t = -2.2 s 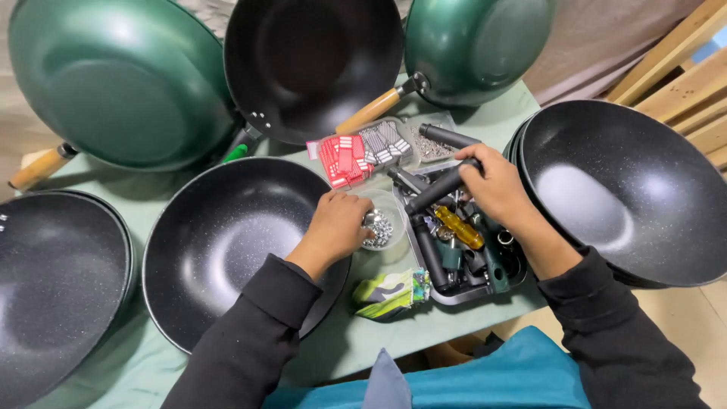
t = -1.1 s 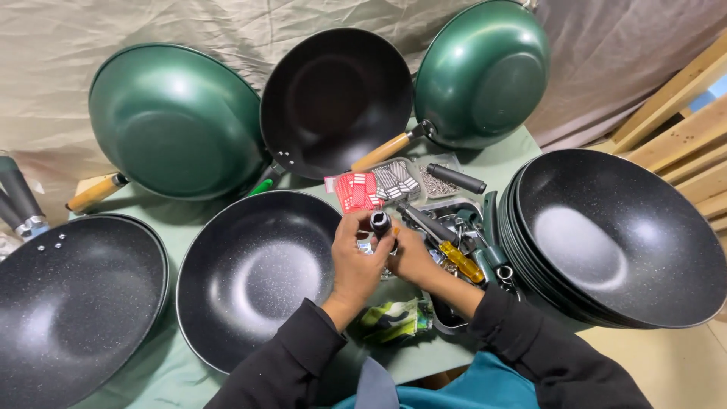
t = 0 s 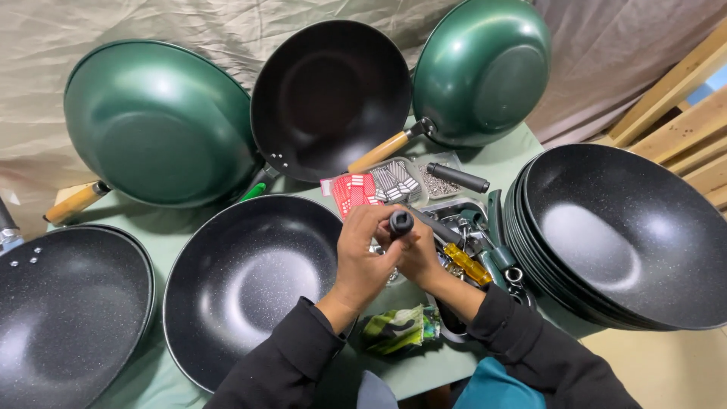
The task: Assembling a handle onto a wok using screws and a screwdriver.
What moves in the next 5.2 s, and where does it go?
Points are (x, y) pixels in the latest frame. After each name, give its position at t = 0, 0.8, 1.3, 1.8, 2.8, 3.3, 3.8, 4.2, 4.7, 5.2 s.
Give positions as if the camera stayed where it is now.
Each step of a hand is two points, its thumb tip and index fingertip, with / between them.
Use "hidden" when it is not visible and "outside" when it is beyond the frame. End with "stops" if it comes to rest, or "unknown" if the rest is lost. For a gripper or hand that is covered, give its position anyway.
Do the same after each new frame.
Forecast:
black cylindrical wok handle: (400, 225) (383, 229) (413, 211) (415, 207) (402, 223) (408, 214) (412, 226) (416, 233) (416, 235) (411, 239)
left hand: (415, 232)/(403, 210) (404, 234)/(375, 216) (385, 241)/(381, 219) (378, 257)/(371, 240) (379, 259)/(377, 242) stops
right hand: (375, 237)/(382, 225) (374, 246)/(372, 228) (391, 228)/(393, 210) (401, 214)/(407, 214) (389, 245)/(390, 230) (395, 225)/(398, 207) (417, 237)/(405, 217) (422, 245)/(408, 225) (408, 247)/(402, 228) (409, 252)/(408, 233)

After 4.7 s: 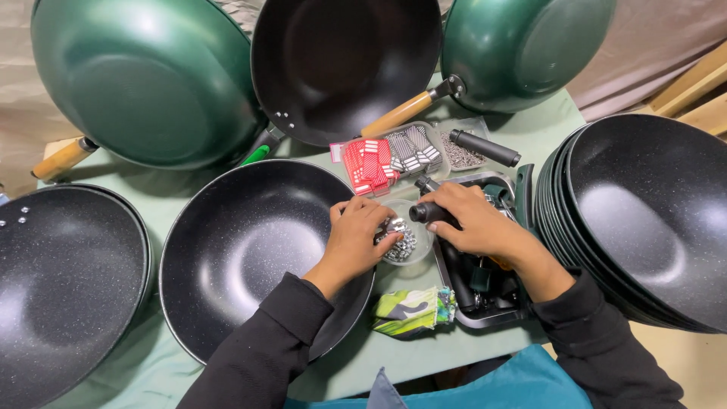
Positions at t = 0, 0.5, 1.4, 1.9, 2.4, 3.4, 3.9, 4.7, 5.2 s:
black cylindrical wok handle: (436, 212) (429, 215) (419, 219) (416, 221) stops
right hand: (427, 226)/(420, 204) (425, 229)/(426, 209) (418, 231)/(418, 214) (417, 231)/(414, 213) (411, 236)/(408, 216) (408, 236)/(407, 218) (408, 236)/(406, 216) (414, 234)/(414, 213) (411, 236)/(413, 216)

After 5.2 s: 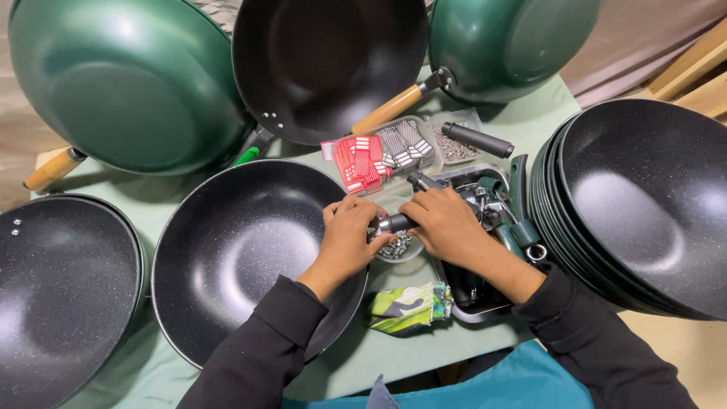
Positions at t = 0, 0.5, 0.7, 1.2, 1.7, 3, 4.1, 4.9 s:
black cylindrical wok handle: (408, 220) (406, 221) (407, 220) (406, 220) (409, 219) (426, 215) (425, 213) (423, 209)
eye bolt with green end cap: hidden hidden hidden hidden hidden (519, 202) (517, 200) (515, 219)
right hand: (405, 233)/(406, 213) (404, 232)/(404, 214) (403, 232)/(402, 214) (404, 228)/(403, 210) (403, 229)/(401, 209) (515, 227)/(509, 231) (503, 227)/(505, 233) (538, 240)/(526, 218)

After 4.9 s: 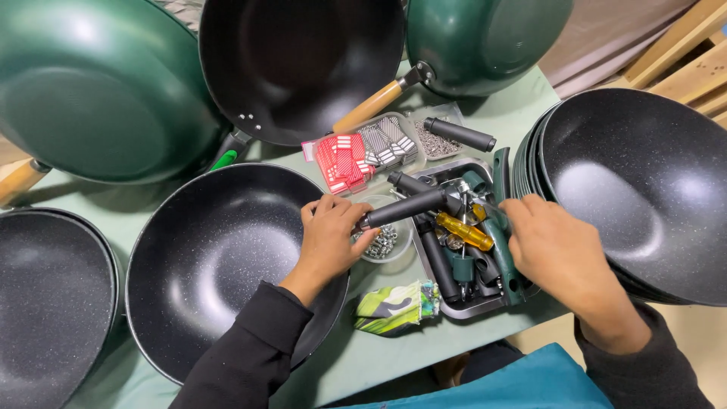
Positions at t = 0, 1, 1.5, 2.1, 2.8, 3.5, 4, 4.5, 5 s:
eye bolt with green end cap: (498, 215) (473, 207) (459, 200) (457, 205) (435, 211) (477, 182) (469, 188) (440, 212) (452, 195)
right hand: (520, 235)/(509, 213) (471, 206)/(476, 207) (470, 190)/(477, 190) (479, 184)/(478, 178) (450, 193)/(454, 187) (456, 189)/(464, 197) (445, 201)/(446, 212) (422, 231)/(425, 242) (472, 174)/(467, 169)

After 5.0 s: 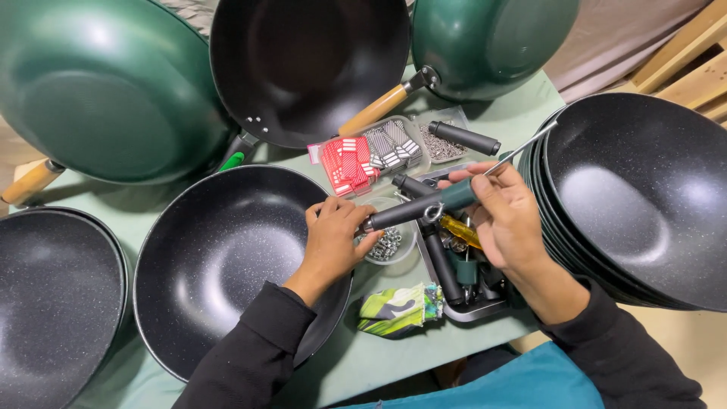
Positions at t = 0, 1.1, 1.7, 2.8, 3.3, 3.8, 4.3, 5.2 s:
eye bolt with green end cap: (458, 195) (511, 190) (486, 191) (469, 206) (460, 202) (456, 198) (459, 192) (465, 192)
right hand: (477, 175)/(472, 170) (520, 203)/(498, 202) (484, 194)/(463, 196) (449, 218)/(452, 200) (456, 215)/(449, 191) (456, 210)/(442, 180) (463, 199)/(470, 169) (474, 190)/(475, 169)

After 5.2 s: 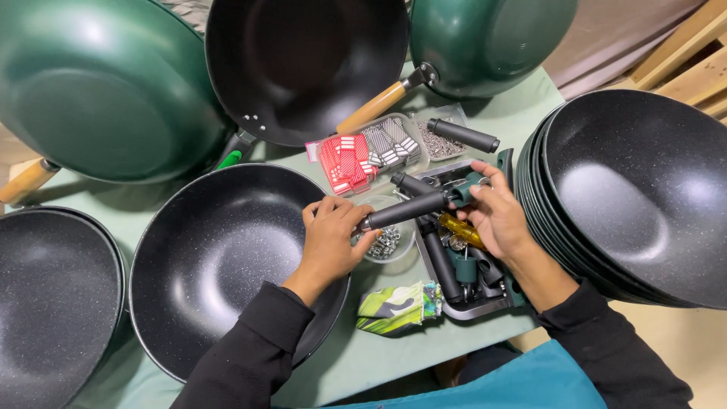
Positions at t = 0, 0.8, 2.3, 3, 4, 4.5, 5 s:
right hand: (473, 189)/(474, 168) (451, 198)/(461, 171) (458, 192)/(460, 175) (456, 190)/(454, 181) (456, 195)/(450, 182) (453, 191)/(459, 171) (474, 179)/(467, 171)

